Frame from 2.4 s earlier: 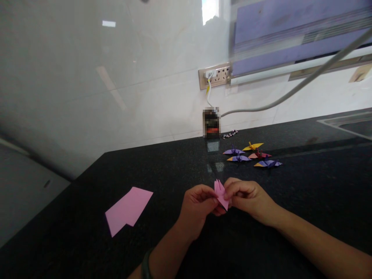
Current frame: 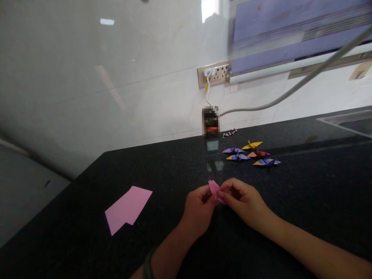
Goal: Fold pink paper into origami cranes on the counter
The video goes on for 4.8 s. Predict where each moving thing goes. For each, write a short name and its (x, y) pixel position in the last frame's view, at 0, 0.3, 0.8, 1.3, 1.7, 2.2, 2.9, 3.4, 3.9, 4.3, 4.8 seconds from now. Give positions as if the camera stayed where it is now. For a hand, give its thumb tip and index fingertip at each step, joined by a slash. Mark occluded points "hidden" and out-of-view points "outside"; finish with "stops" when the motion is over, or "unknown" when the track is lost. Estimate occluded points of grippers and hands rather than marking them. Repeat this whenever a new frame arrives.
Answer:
left hand: (221, 194)/(225, 191) (222, 196)/(227, 192) (220, 194)/(219, 192) (222, 200)/(221, 196) (220, 199)/(224, 202) (221, 195)/(222, 194) (219, 193)/(221, 199) (217, 190)/(217, 194) (219, 192)/(220, 190) (216, 189)/(221, 194) (217, 192)/(218, 192)
right hand: (221, 194)/(221, 193) (221, 193)/(222, 197) (222, 194)/(221, 194) (225, 197)/(221, 196) (221, 193)/(218, 192) (221, 196)/(220, 196) (219, 195)/(221, 201) (219, 199)/(220, 194) (221, 200)/(217, 196) (221, 193)/(223, 196) (221, 194)/(218, 199)

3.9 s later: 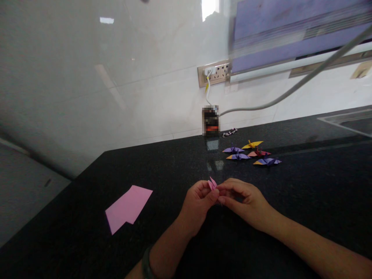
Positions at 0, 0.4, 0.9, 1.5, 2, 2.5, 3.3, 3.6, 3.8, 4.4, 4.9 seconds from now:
pink origami crane: (214, 188) (219, 197) (215, 195) (216, 204) (215, 205) (214, 201) stops
left hand: (219, 191)/(220, 189) (216, 188)/(221, 193) (217, 191)/(218, 191) (221, 195)/(223, 199) (222, 197)/(223, 201) (220, 194)/(222, 197) (221, 193)/(222, 195) (223, 194)/(220, 199) (219, 191)/(216, 197) (219, 192)/(217, 195) (221, 194)/(220, 197)
right hand: (221, 199)/(217, 195) (221, 192)/(223, 195) (221, 193)/(218, 199) (223, 195)/(220, 192) (229, 201)/(224, 199) (229, 200)/(221, 199) (228, 204)/(223, 206) (226, 204)/(224, 209) (228, 203)/(224, 206) (223, 197)/(223, 204) (227, 199)/(226, 204)

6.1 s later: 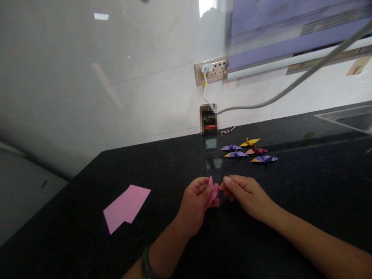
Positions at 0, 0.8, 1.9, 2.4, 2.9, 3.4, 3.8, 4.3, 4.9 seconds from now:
pink origami crane: (212, 193) (220, 193) (220, 196) (221, 196) (220, 191) (218, 184) (215, 180) stops
left hand: (214, 186)/(214, 183) (219, 192)/(220, 204) (214, 193)/(218, 202) (216, 195)/(218, 203) (213, 190)/(218, 201) (206, 182)/(208, 196) (204, 180)/(207, 193) (202, 178)/(205, 190) (196, 175)/(200, 190)
right hand: (225, 180)/(223, 193) (220, 189)/(224, 193) (221, 193)/(223, 200) (223, 193)/(224, 201) (222, 187)/(225, 197) (225, 177)/(231, 190) (226, 176)/(233, 189) (226, 177)/(230, 184) (225, 175)/(235, 188)

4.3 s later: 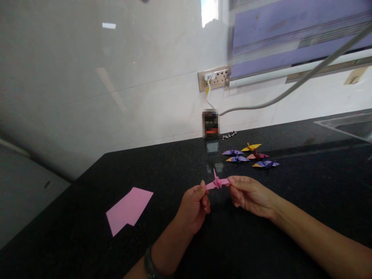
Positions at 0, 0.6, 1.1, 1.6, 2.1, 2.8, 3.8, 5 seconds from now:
pink origami crane: (217, 183) (215, 184) (214, 187) (219, 209) (230, 205) (245, 166) (242, 168) (242, 168)
pink paper sheet: (134, 205) (134, 205) (134, 205) (134, 205) (134, 205) (134, 205) (134, 205) (126, 208)
left hand: (205, 182)/(208, 194) (200, 178)/(203, 193) (201, 180)/(205, 188) (211, 187)/(212, 197) (206, 184)/(212, 197) (210, 188)/(210, 197) (209, 187)/(208, 196) (111, 214)/(111, 210)
right hand: (228, 180)/(233, 188) (228, 178)/(238, 192) (228, 184)/(235, 192) (233, 201)/(221, 184) (240, 200)/(241, 202) (246, 163)/(249, 168) (240, 164)/(242, 174) (212, 208)/(220, 212)

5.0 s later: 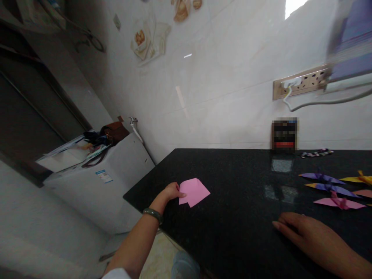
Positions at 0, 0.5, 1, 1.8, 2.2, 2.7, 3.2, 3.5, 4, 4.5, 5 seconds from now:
pink paper sheet: (188, 191) (186, 186) (183, 181) (293, 191) (272, 204) (280, 202) stops
right hand: (275, 225)/(286, 235) (276, 225)/(288, 234) (274, 225)/(284, 234) (325, 209)/(303, 192) (295, 218)/(280, 206) (296, 203)/(301, 212) (297, 198)/(304, 211) (297, 198)/(296, 206) (297, 198)/(299, 209) stops

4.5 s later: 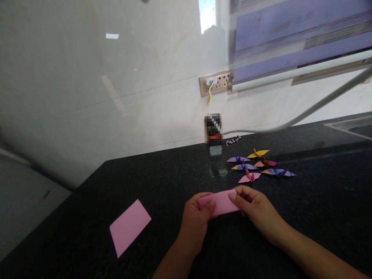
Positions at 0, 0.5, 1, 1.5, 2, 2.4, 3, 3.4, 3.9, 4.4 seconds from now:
pink paper sheet: (219, 203) (219, 204) (221, 207) (222, 210) (226, 219) (228, 220) (226, 210) (222, 205) (221, 203) (228, 212)
left hand: (215, 200)/(215, 196) (215, 201)/(216, 198) (215, 203)/(219, 199) (216, 203)/(220, 204) (220, 210)/(222, 216) (224, 214)/(225, 217) (222, 208)/(222, 213) (217, 203)/(218, 208) (217, 201)/(218, 206) (225, 210)/(226, 213)
right hand: (231, 194)/(234, 202) (230, 194)/(233, 202) (230, 196)/(231, 203) (229, 197)/(230, 204) (229, 200)/(230, 207) (229, 199)/(230, 206) (223, 208)/(223, 208) (225, 206)/(228, 213) (228, 200)/(230, 211) (230, 198)/(233, 209)

